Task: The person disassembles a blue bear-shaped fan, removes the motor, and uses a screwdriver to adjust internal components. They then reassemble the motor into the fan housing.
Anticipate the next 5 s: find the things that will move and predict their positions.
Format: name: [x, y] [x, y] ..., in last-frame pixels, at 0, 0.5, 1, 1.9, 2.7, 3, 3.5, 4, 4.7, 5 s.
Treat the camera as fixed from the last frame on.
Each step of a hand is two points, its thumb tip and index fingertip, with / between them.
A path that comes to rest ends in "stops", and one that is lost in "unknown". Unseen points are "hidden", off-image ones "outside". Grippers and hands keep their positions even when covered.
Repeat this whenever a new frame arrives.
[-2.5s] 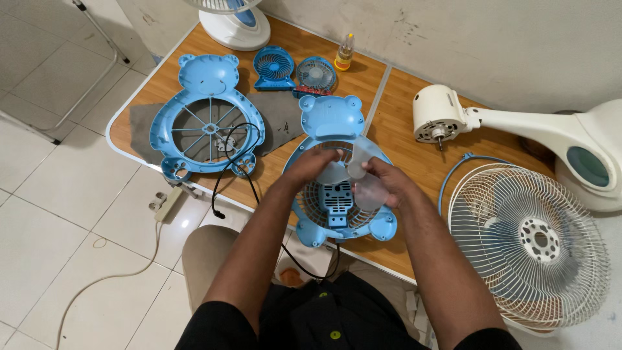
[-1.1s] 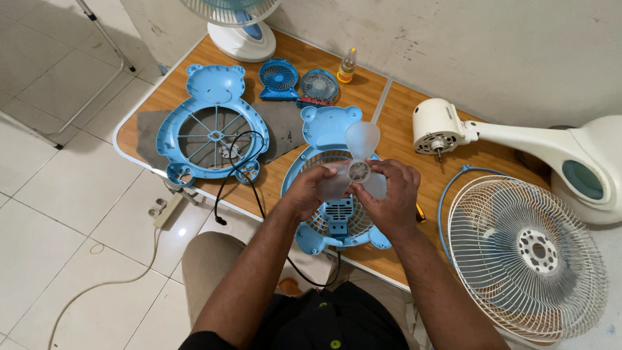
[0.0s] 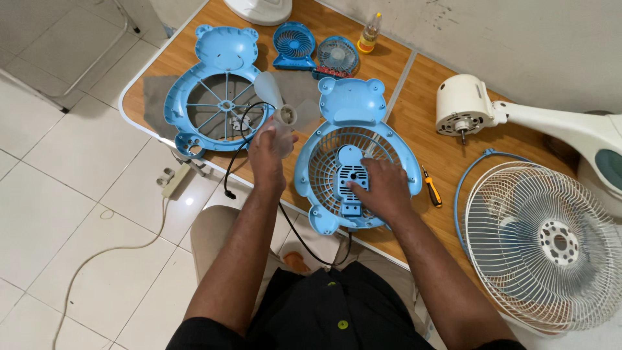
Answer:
translucent three-blade fan propeller: [287, 116] [298, 119] [294, 120] [276, 111] [259, 107] stops
blue slotted motor cover: [351, 181] [350, 172] [384, 163] [405, 160] [400, 157] [399, 157] [402, 158] [409, 163] [414, 162] [415, 163]
left hand: [270, 128]/[277, 113] [284, 135]/[288, 119] [280, 136]/[282, 120] [255, 126]/[267, 114] [238, 121]/[253, 115] [238, 117]/[260, 115] [295, 138]/[291, 146] [355, 179]/[355, 172] stops
right hand: [349, 185]/[363, 162] [338, 186]/[364, 162] [398, 158]/[386, 157] [430, 157]/[393, 151] [427, 156]/[394, 151] [426, 158]/[395, 153] [429, 158]/[396, 152] [433, 162]/[401, 155] stops

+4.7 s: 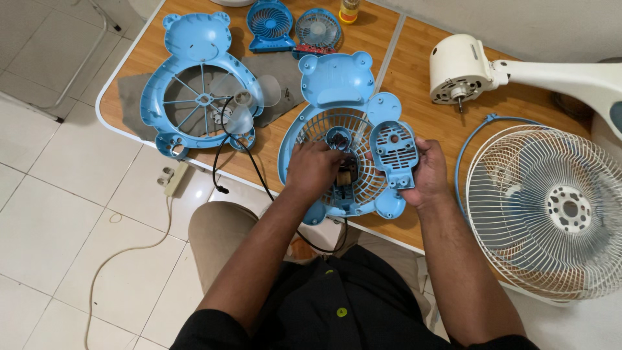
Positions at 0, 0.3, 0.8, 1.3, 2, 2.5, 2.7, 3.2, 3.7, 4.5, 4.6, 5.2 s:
blue slotted motor cover: [394, 144] [395, 145] [404, 139] [436, 129] [399, 138] stops
orange and black screwdriver: hidden hidden hidden hidden hidden [446, 147] [431, 143] [430, 137] [380, 147] [365, 157] [363, 158] [350, 155]
left hand: [341, 163]/[345, 158] [343, 160]/[342, 155] [320, 139]/[321, 134] [290, 144]/[284, 129] [285, 150]/[279, 135] [283, 150]/[278, 134] [282, 151]/[277, 134] [289, 149]/[280, 128] [321, 168]/[323, 168] stops
right hand: [419, 137]/[386, 131] [420, 137]/[388, 131] [429, 133]/[392, 128] [461, 125]/[440, 119] [437, 136]/[438, 141] [433, 160]/[440, 149] [429, 166]/[436, 150] [439, 139]/[436, 123] [393, 149]/[383, 142] [365, 147]/[378, 153] [364, 146]/[377, 152] [348, 147]/[364, 140]

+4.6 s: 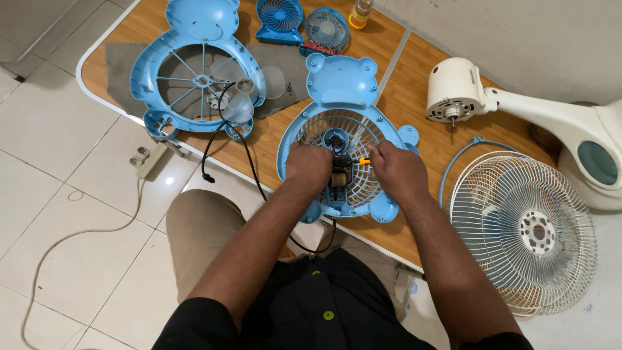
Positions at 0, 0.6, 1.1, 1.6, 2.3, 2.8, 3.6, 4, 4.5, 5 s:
orange and black screwdriver: [366, 160] [354, 157] [355, 158] [355, 159] [358, 151] [361, 150] stops
right hand: [370, 149]/[380, 157] [354, 148]/[369, 143] [355, 141]/[367, 139] [353, 156]/[362, 149] [354, 152]/[359, 132] [361, 154]/[365, 136] [365, 157]/[370, 140] stops

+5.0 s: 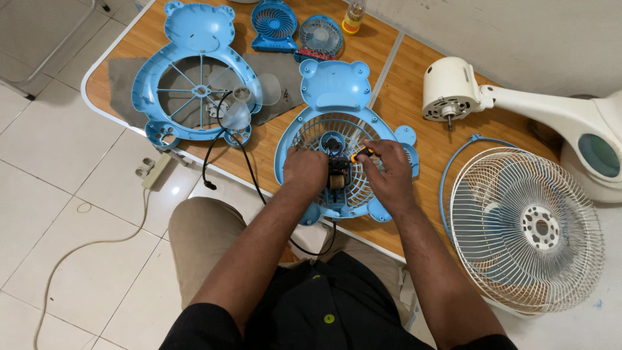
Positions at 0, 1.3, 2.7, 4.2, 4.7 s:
left hand: [316, 167]/[316, 169] [316, 167]/[317, 170] [363, 159]/[358, 148] [356, 160]/[359, 148] [343, 162]/[353, 145]

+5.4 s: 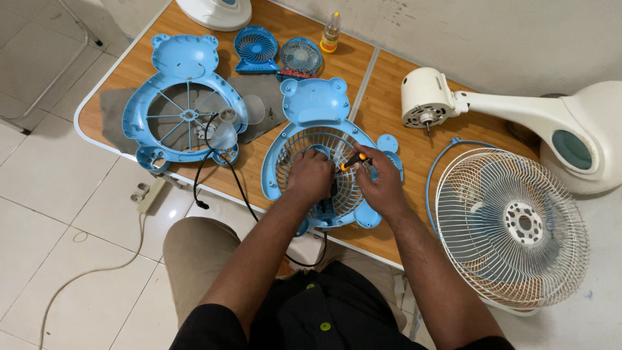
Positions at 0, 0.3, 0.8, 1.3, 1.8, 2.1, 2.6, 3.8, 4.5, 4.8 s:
right hand: [356, 165]/[356, 147] [359, 167]/[362, 146] [364, 165]/[367, 145] stops

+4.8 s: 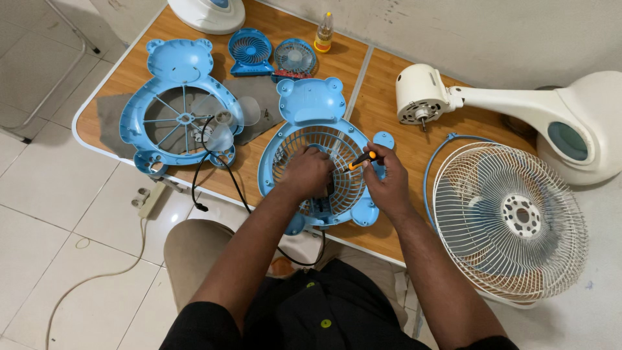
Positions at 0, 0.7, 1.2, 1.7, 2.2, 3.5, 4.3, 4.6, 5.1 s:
left hand: [323, 184]/[328, 172] [326, 185]/[330, 167] [331, 179]/[329, 167] [328, 175]/[330, 169] [331, 177]/[329, 166] [329, 177]/[328, 170] [330, 178]/[329, 172] [338, 169]/[330, 163] [302, 146]/[305, 139]

